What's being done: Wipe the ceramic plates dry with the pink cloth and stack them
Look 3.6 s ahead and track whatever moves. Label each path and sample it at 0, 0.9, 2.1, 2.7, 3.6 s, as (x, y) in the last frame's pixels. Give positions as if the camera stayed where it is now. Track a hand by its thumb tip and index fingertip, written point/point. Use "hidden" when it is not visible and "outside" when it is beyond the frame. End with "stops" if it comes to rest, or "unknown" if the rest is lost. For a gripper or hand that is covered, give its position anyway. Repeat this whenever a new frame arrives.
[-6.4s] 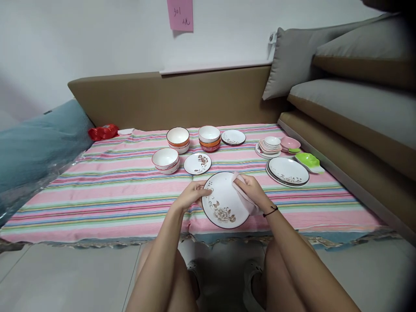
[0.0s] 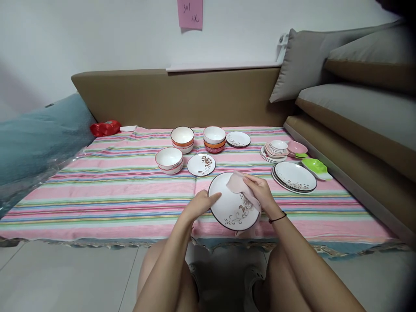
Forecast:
white floral plate with dark rim: (234, 201) (225, 183) (229, 196) (222, 178) (231, 190)
pink cloth: (244, 190) (241, 190) (249, 200) (242, 198) (251, 200)
left hand: (222, 194)/(214, 198) (209, 174)/(209, 188) (217, 186)/(207, 200) (206, 172)/(203, 187) (215, 177)/(212, 185)

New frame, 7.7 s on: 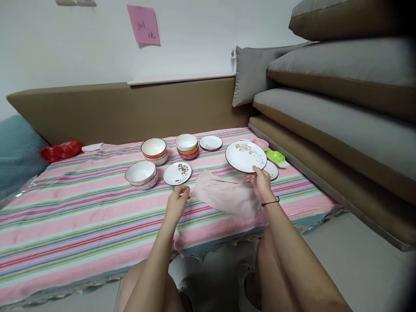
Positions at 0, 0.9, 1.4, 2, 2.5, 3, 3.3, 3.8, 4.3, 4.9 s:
white floral plate with dark rim: (246, 157) (266, 168) (264, 168) (262, 168) (262, 167) (262, 167) (262, 167) (262, 168) (244, 173) (219, 180)
left hand: (190, 188)/(190, 189) (190, 218)/(191, 213) (191, 212)/(190, 212) (193, 211)/(191, 213) (194, 211)/(191, 213) (193, 212)/(191, 213) (193, 212)/(191, 213) (194, 212)/(192, 214) (196, 211)/(196, 212) (196, 183)/(203, 181)
right hand: (252, 166)/(252, 167) (272, 175)/(271, 174) (271, 173)/(269, 175) (267, 175)/(266, 175) (277, 177)/(276, 172) (272, 182)/(268, 175) (268, 175)/(267, 178) (266, 175)/(264, 179) unknown

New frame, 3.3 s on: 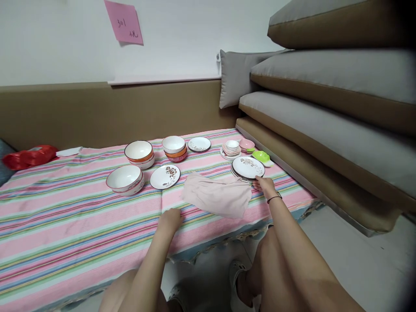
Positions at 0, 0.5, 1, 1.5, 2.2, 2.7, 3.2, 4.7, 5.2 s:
white floral plate with dark rim: (248, 167) (249, 168) (232, 174) (207, 182) (193, 199) (192, 200) (197, 203) (201, 209) (201, 209)
white floral plate with dark rim: (245, 170) (245, 170) (245, 170) (245, 170) (247, 170) (248, 170) (240, 166) (195, 206) (193, 207)
left hand: (182, 217)/(180, 218) (183, 217)/(181, 218) (185, 215)/(185, 216) (183, 187)/(191, 184) (175, 194)/(181, 190) (173, 194)/(179, 191) (176, 193)/(186, 194) (188, 212)/(185, 205) (185, 211)/(180, 204)

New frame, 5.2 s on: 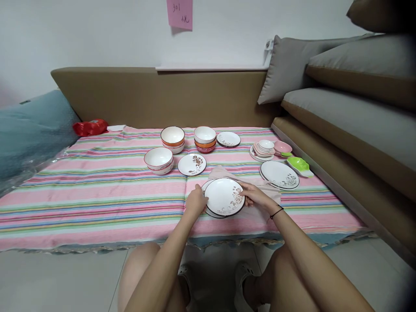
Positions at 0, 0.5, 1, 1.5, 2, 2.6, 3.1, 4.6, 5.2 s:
white floral plate with dark rim: (223, 200) (219, 199) (218, 199) (218, 198) (222, 196) (249, 171) (283, 175) hidden hidden
white floral plate with dark rim: (224, 197) (221, 197) (219, 197) (218, 197) (222, 194) (251, 167) (285, 172) stops
left hand: (207, 199)/(203, 191) (200, 198)/(201, 199) (201, 199)/(201, 201) (202, 202)/(202, 199) (204, 197)/(202, 192) (212, 177)/(210, 176) (213, 181)/(211, 182) (213, 184)/(210, 183) (211, 186)/(209, 187)
right hand: (240, 194)/(233, 182) (235, 196)/(230, 185) (232, 198)/(228, 186) (232, 196)/(231, 191) (233, 195)/(230, 190) (260, 175)/(259, 173) (289, 181)/(292, 179) (289, 181)/(293, 181) (290, 183)/(291, 183)

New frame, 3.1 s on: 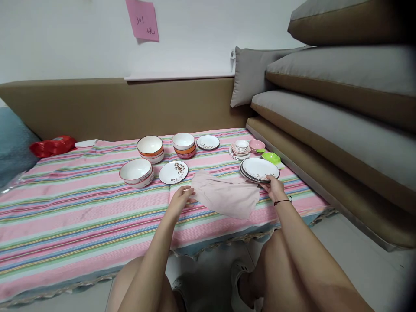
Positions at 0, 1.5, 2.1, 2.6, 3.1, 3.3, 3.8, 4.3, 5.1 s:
left hand: (194, 188)/(193, 189) (194, 192)/(192, 190) (193, 194)/(192, 194) (194, 196)/(192, 197) (193, 196)/(190, 196) (192, 195)/(190, 195) (192, 196)/(189, 195) (191, 196)/(189, 195) (189, 197)/(187, 193)

